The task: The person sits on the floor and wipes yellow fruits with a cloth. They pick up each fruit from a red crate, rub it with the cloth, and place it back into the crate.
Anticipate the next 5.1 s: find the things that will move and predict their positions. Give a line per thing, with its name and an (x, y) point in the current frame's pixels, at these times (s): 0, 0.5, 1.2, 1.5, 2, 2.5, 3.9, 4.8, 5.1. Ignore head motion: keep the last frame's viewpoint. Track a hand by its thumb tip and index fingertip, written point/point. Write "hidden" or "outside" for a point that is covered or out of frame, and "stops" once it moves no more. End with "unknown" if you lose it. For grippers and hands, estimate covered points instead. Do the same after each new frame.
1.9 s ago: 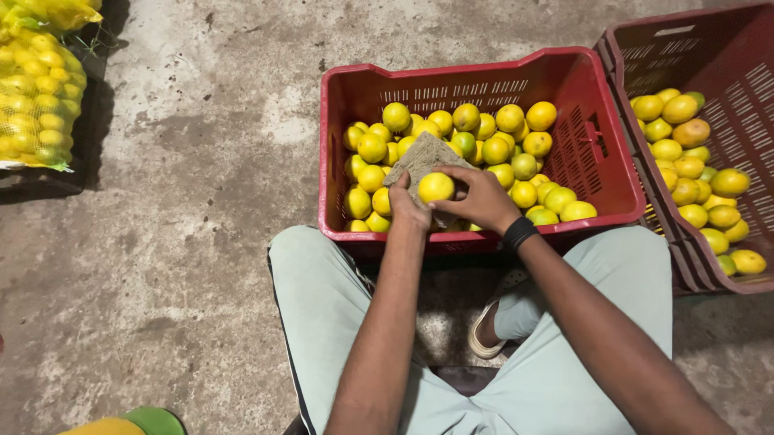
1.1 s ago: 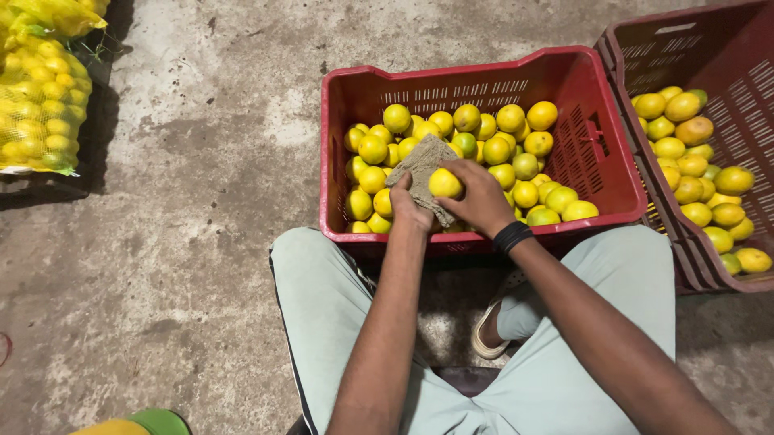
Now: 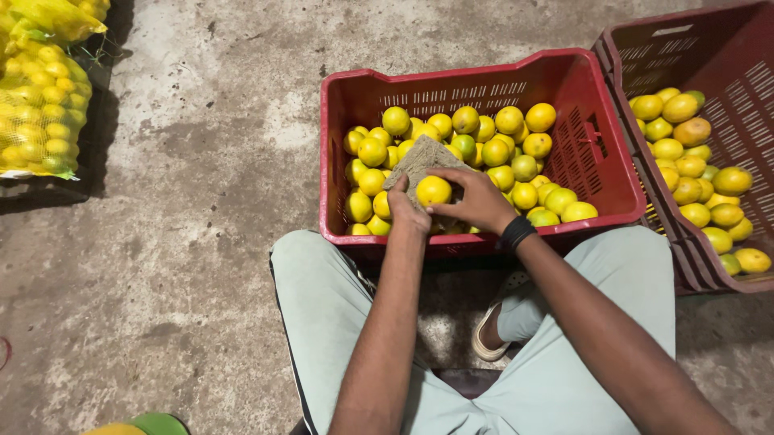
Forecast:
yellow citrus fruit: (433, 191) (429, 190) (447, 182) (433, 182) (433, 183) (439, 183) (433, 184) (430, 187) (435, 191)
right hand: (434, 209)/(433, 172) (430, 211)/(427, 171) (438, 195)/(446, 162) (436, 188)/(436, 163) (437, 184)/(440, 159) (435, 188)/(445, 163) (433, 198)/(437, 167) (435, 204)/(433, 169) (431, 209)/(429, 172)

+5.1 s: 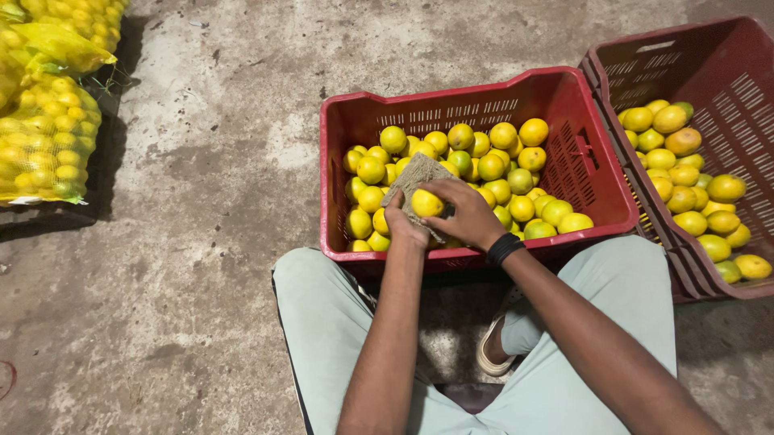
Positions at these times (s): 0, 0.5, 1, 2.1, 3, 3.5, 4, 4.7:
grey-brown cloth: (417, 178) (417, 179) (418, 180) (418, 178) (429, 193) (431, 193) (421, 181) (419, 185)
yellow citrus fruit: (427, 203) (432, 204) (438, 203) (424, 204) (678, 160) (713, 165) stops
yellow citrus fruit: hidden hidden hidden hidden hidden (483, 174) (423, 207) (431, 195)
right hand: (426, 221)/(422, 185) (424, 220)/(423, 187) (427, 220)/(425, 180) (424, 215)/(422, 184) (501, 158)/(504, 143) (479, 187)/(486, 159) (432, 226)/(428, 196) (429, 206)/(440, 178)

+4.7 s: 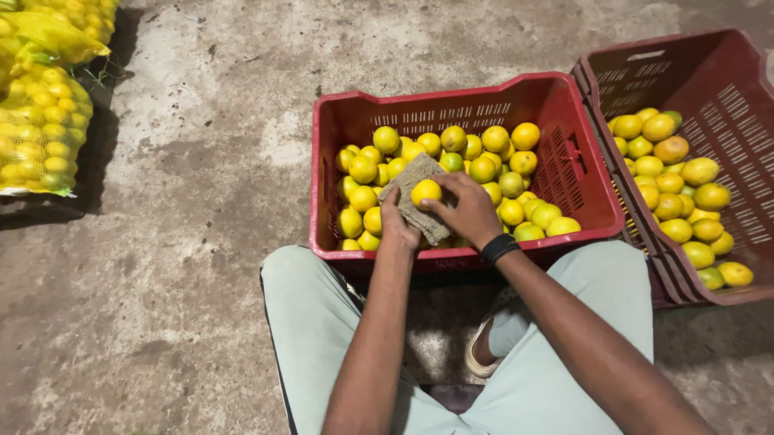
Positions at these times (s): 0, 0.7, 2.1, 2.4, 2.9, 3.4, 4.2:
yellow citrus fruit: (426, 193) (418, 207) (424, 191) (420, 211) (422, 205) (421, 212) (422, 204)
right hand: (423, 204)/(434, 177) (421, 225)/(418, 193) (431, 197)/(435, 175) (424, 225)/(416, 196) (425, 223)/(419, 189) (425, 233)/(416, 198) (426, 223)/(420, 182)

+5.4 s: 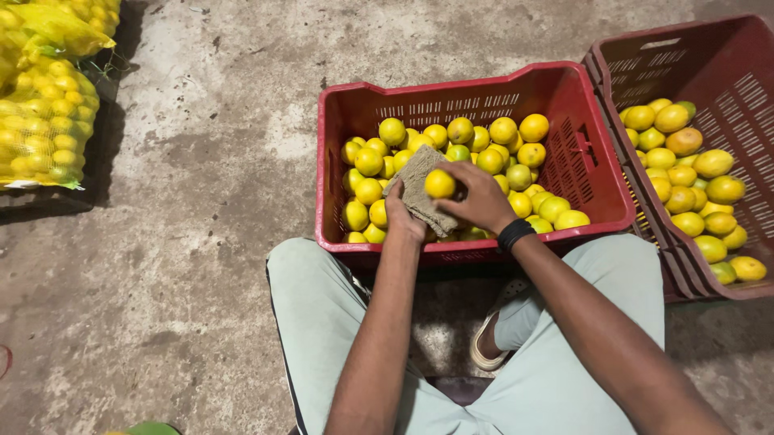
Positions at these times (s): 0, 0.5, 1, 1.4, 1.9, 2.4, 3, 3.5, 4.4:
yellow citrus fruit: (440, 184) (432, 200) (430, 200) (434, 191) (436, 189) (433, 199) (434, 194) (444, 185) (442, 190)
right hand: (433, 205)/(436, 165) (433, 216)/(427, 185) (432, 222)/(424, 183) (434, 212)/(432, 173) (435, 211)/(433, 175) (432, 215)/(430, 179) (433, 216)/(427, 178) (441, 206)/(441, 171) (436, 210)/(434, 175)

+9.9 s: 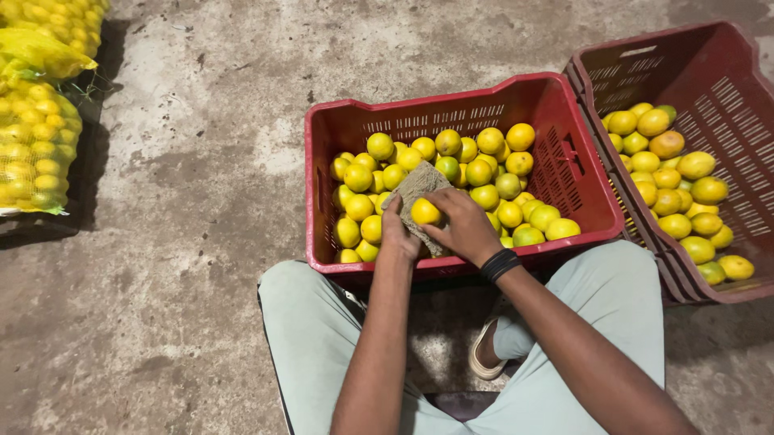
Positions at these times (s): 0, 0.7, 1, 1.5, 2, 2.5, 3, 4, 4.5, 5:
grey-brown cloth: (418, 190) (419, 188) (417, 194) (417, 194) (417, 193) (417, 192) (427, 206) (428, 206) (424, 209) (423, 199)
yellow citrus fruit: (426, 211) (419, 217) (430, 213) (427, 212) (427, 215) (428, 211) (507, 156) hidden hidden hidden
greenish-yellow citrus fruit: (544, 217) (544, 217) (544, 217) (544, 217) (544, 217) (544, 217) hidden hidden (462, 196) (422, 218)
right hand: (423, 226)/(425, 196) (424, 231)/(418, 195) (424, 227)/(427, 196) (423, 224)/(426, 194) (425, 231)/(419, 200) (426, 231)/(423, 196) (522, 171)/(507, 148) (540, 224)/(539, 206) (458, 220)/(462, 179) (426, 235)/(424, 197)

